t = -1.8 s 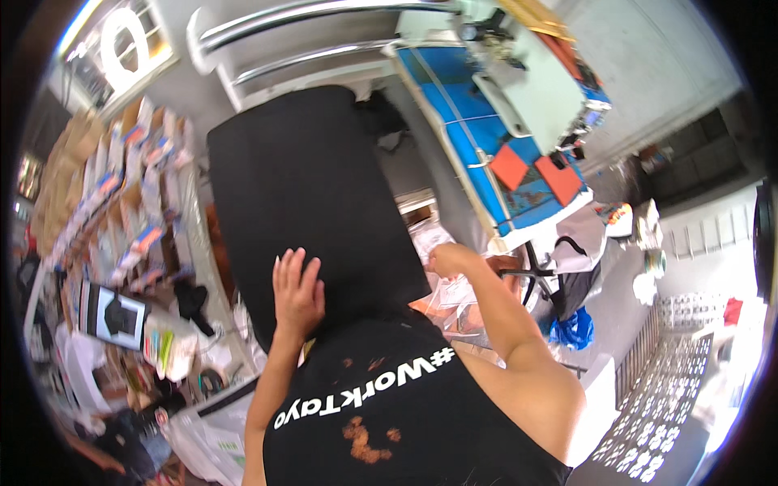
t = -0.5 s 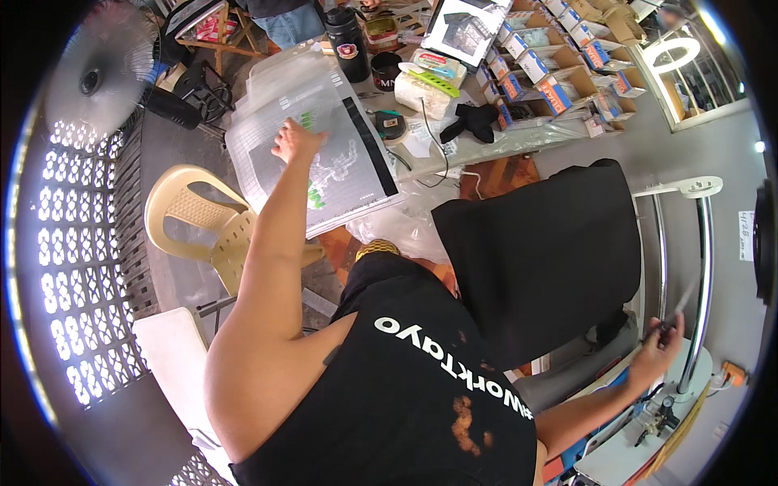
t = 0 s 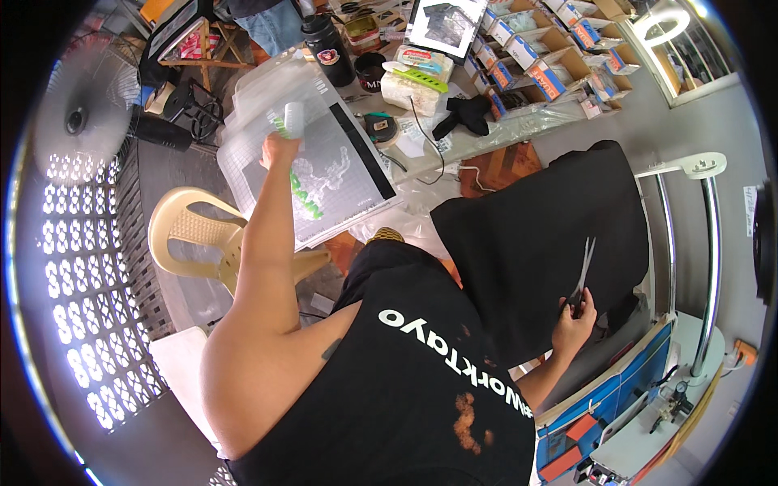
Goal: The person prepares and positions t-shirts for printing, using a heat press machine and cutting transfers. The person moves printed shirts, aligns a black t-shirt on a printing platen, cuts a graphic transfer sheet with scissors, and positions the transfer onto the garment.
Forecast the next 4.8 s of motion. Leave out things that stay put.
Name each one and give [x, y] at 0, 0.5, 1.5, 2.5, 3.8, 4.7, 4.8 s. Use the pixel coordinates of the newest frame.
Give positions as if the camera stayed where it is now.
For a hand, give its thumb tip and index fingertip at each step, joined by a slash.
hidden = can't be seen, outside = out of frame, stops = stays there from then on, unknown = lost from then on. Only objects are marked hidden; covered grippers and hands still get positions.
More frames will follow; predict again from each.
black-handled scissors: [581, 284] [569, 265] [546, 227] [531, 239] [505, 371] [497, 340] [496, 340]
large TERRAIN grid transfer sheet: [304, 174] [304, 174] [307, 179] [268, 166] [551, 244] stops
small transfer film with green logo: [289, 120] [412, 54] [420, 60] stops
left hand: [299, 140]/[282, 137] [393, 70]/[388, 62] [243, 146]/[218, 158] [174, 129]/[172, 129] [563, 275]/[585, 262] [521, 312]/[530, 313] [521, 311]/[530, 314]
right hand: [568, 306]/[586, 290] [555, 289]/[574, 274] [536, 252]/[543, 232] [520, 261]/[529, 245] [499, 372]/[512, 366] [492, 339]/[492, 333] [491, 340]/[491, 333]

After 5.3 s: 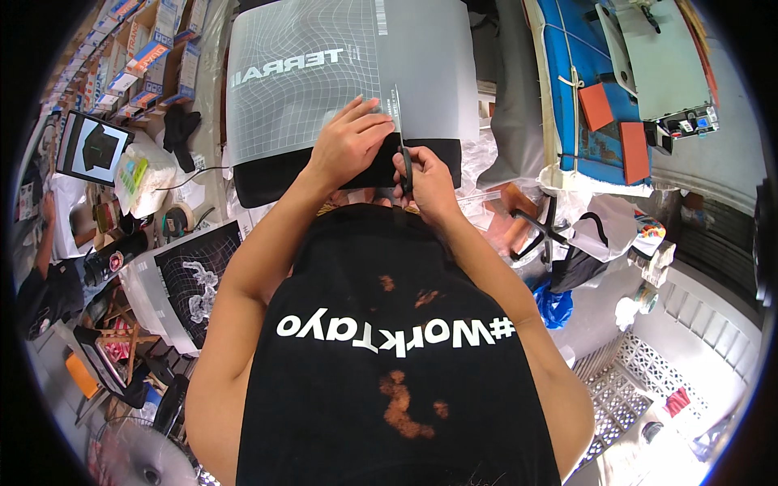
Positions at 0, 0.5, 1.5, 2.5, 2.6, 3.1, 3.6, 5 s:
black-handled scissors: [404, 148] [402, 136] [401, 75] [452, 141] [441, 160] [404, 179] [402, 177] [410, 127]
large TERRAIN grid transfer sheet: [331, 70] [330, 76] [308, 91] [313, 43] [311, 42] [319, 59] [319, 61] [318, 69]
wide blank film offcut: hidden hidden [446, 74] [474, 94] [476, 107] [476, 107] hidden hidden
left hand: [382, 134]/[391, 127] [379, 141]/[387, 134] [369, 161]/[378, 153] [297, 94]/[295, 73] [325, 100]/[325, 74] [374, 134]/[382, 129] [375, 134]/[382, 129] [384, 145]/[394, 137]
right hand: [394, 155]/[395, 155] [394, 141]/[394, 138] [390, 74]/[393, 82] [442, 155]/[445, 142] [434, 177]/[433, 166] [396, 189]/[398, 181] [393, 186]/[396, 177] [404, 130]/[402, 124]

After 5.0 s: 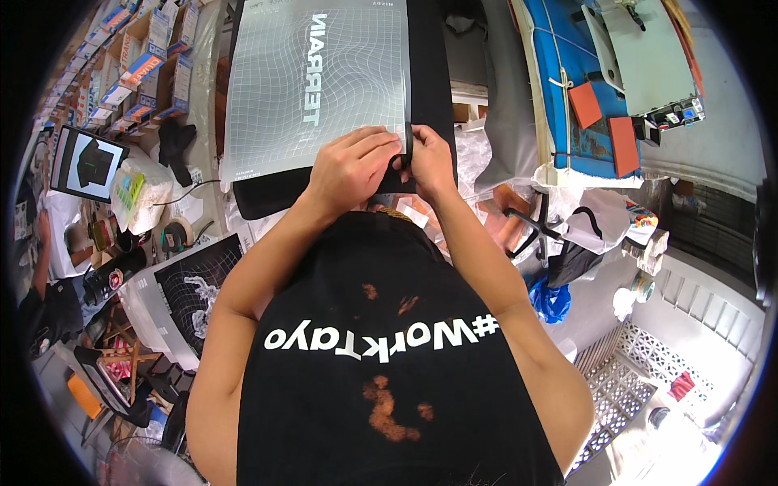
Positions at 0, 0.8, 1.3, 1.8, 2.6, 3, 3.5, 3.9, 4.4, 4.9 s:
black-handled scissors: [407, 134] [412, 87] [411, 66] [470, 54] [394, 155] [394, 153] [396, 137] [399, 120] [402, 95] [405, 66]
large TERRAIN grid transfer sheet: [319, 79] [316, 85] [314, 84] [307, 82] [313, 58] [312, 58] [312, 62] [310, 73] [307, 83] [302, 92]
long thin film offcut strip: hidden hidden [400, 125] [452, 120] [489, 125] stops
left hand: [385, 152]/[395, 144] [381, 172]/[393, 161] [375, 180]/[387, 170] [338, 118]/[309, 93] [371, 116]/[376, 92] [373, 112]/[378, 95] [376, 119]/[384, 111] [375, 129]/[383, 120] [374, 136]/[383, 131] [373, 167]/[378, 152]
right hand: [402, 136]/[399, 131] [406, 89]/[402, 91] [410, 71]/[403, 71] [460, 71]/[473, 69] [386, 165]/[386, 159] [386, 163]/[387, 160] [386, 140]/[387, 146] [393, 120]/[390, 124] [395, 94]/[392, 97] [397, 66]/[395, 71]

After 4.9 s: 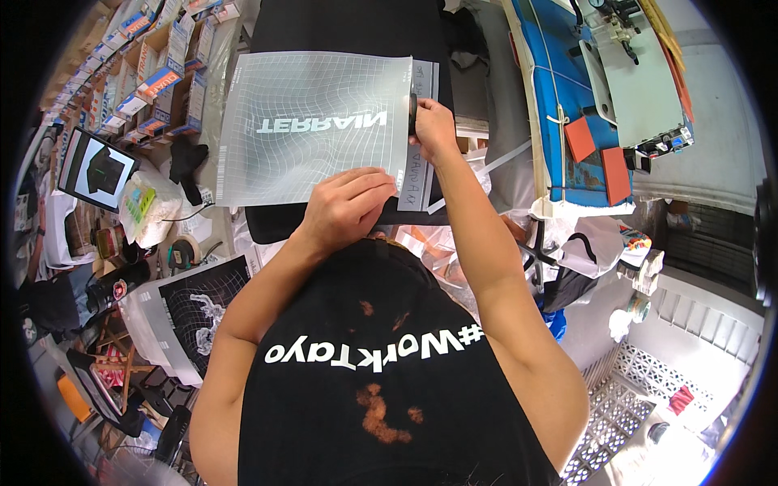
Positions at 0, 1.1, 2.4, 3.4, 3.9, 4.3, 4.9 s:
black-handled scissors: [413, 102] [399, 209] [406, 175] [411, 122] [471, 120] [517, 144] hidden
large TERRAIN grid transfer sheet: [319, 125] [319, 99] [329, 107] [327, 129] [320, 135] [321, 134] [331, 123]
left hand: [385, 200]/[390, 187] [380, 174]/[385, 150] [389, 177]/[397, 169] [383, 207]/[393, 198] [255, 198]/[258, 167] [232, 197]/[246, 185] [294, 163]/[301, 151]
right hand: [406, 101]/[403, 106] [393, 221]/[393, 209] [399, 176]/[397, 173] [406, 118]/[402, 119] [462, 139]/[470, 132] [512, 164]/[521, 146] unknown

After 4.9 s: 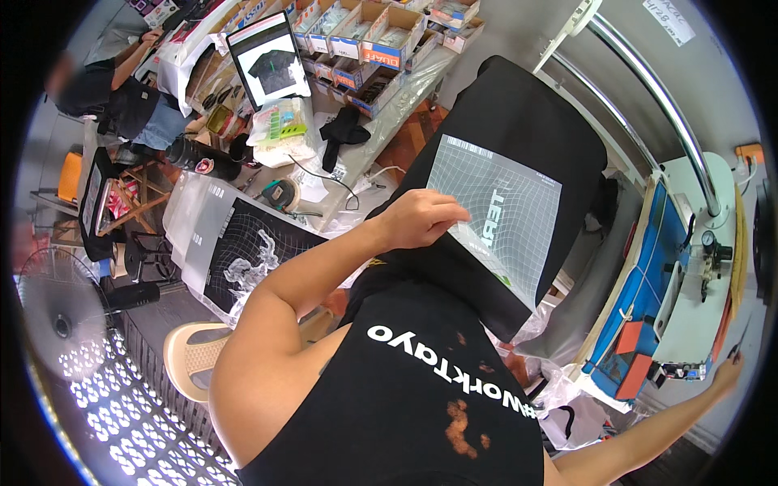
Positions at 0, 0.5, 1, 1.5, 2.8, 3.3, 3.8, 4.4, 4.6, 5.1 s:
large TERRAIN grid transfer sheet: [496, 216] [524, 112] [503, 152] [509, 176] [531, 164] [530, 166] [535, 167] [528, 170] [528, 165] [532, 162]
left hand: [453, 221]/[467, 220] [437, 124]/[443, 125] [475, 204]/[481, 208] [467, 92]/[464, 90] [433, 212]/[445, 203] [464, 206]/[472, 182] [479, 156]/[487, 139] [522, 104]/[530, 95] [490, 133]/[497, 121] [460, 185]/[467, 166]

